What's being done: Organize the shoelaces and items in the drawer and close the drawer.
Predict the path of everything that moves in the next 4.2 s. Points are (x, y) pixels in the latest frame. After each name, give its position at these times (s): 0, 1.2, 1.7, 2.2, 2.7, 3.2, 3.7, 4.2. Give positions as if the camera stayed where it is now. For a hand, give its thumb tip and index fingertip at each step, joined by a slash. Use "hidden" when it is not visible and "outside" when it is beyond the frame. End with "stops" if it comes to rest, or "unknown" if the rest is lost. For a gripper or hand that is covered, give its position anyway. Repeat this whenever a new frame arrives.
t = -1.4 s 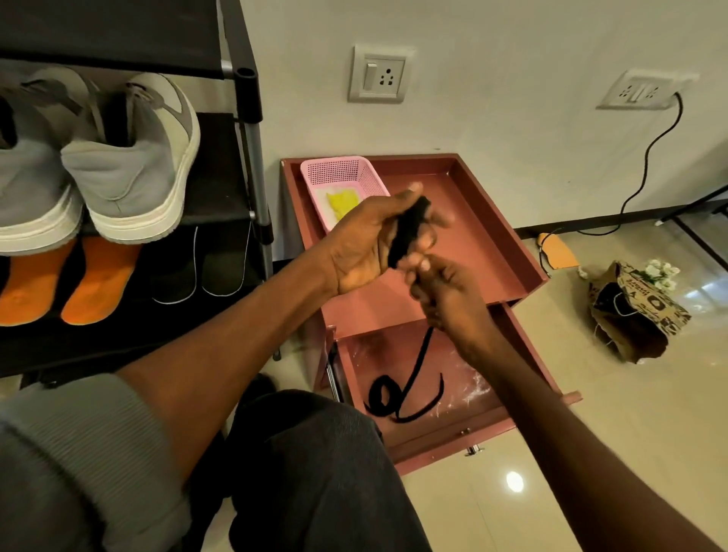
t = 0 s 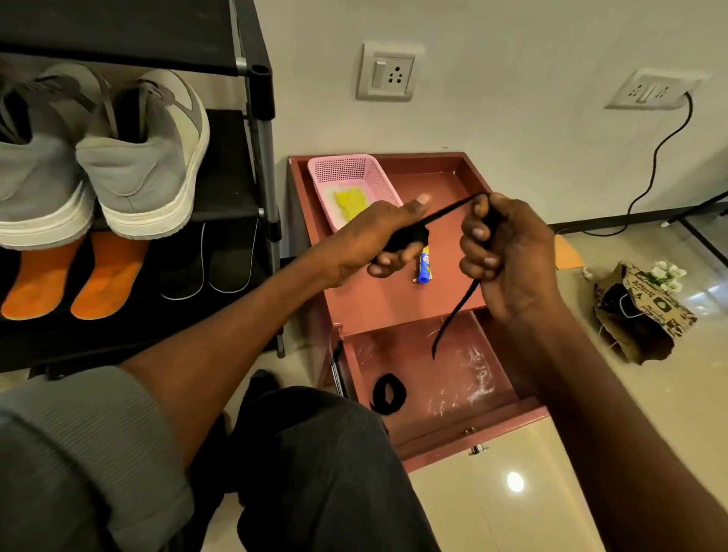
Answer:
black shoelace: (409, 236) (390, 278) (400, 299) (415, 297) (430, 342) (429, 373) (433, 379) (436, 380)
left hand: (428, 195)/(406, 259) (427, 229)/(421, 270) (425, 229)/(405, 274) (411, 243)/(407, 280) (432, 311)/(434, 332) (425, 346)/(424, 355) (423, 346)/(417, 354) (400, 305)/(392, 275)
right hand: (490, 202)/(478, 217) (402, 255)/(399, 252) (427, 278)/(422, 270) (420, 311)/(420, 303) (434, 356)/(436, 354) (437, 380)/(444, 382) (439, 388)/(445, 381) (463, 300)/(460, 290)

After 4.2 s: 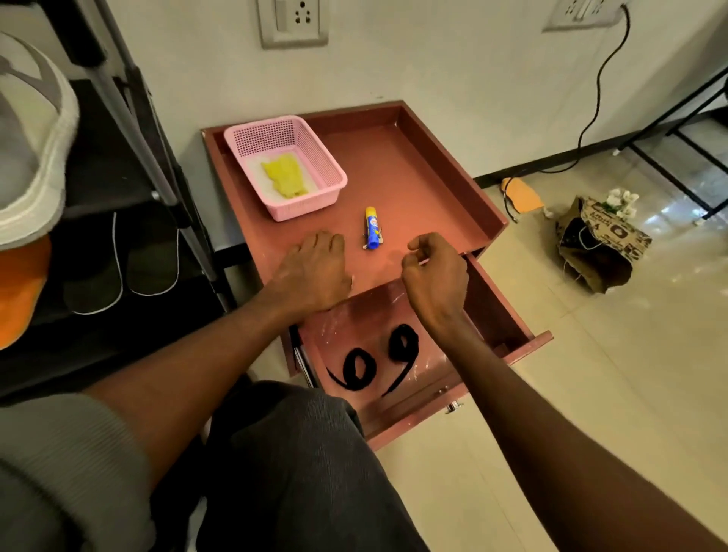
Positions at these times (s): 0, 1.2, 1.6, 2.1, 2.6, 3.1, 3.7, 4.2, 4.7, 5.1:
blue and yellow glue stick: (372, 228) (461, 307) (461, 314) hidden hidden hidden (477, 323) (477, 323) hidden hidden
small silver keys: (367, 244) (367, 244) (367, 244) (367, 244) (387, 245) (435, 317) (443, 337) (443, 337) hidden hidden
reddish-brown drawer: (415, 347) (415, 347) (415, 347) (415, 347) (415, 347) (415, 347) (415, 347) (417, 347) (402, 319) (393, 291)
left hand: (349, 274)/(337, 244) (392, 296)/(381, 240) (394, 300)/(380, 241) (362, 278)/(342, 232) (359, 281)/(341, 241) (357, 281)/(341, 243) (382, 285)/(342, 246) (445, 409)/(393, 303) (416, 343)/(356, 271) (373, 296)/(375, 274)
right hand: (413, 258)/(408, 247) (469, 328)/(479, 328) (471, 330)/(473, 323) (420, 249)/(420, 250) (392, 250)/(389, 246) (440, 322)/(449, 322) (469, 335)/(474, 311) (442, 396)/(447, 309) (415, 331)/(411, 262) (393, 306)/(392, 273)

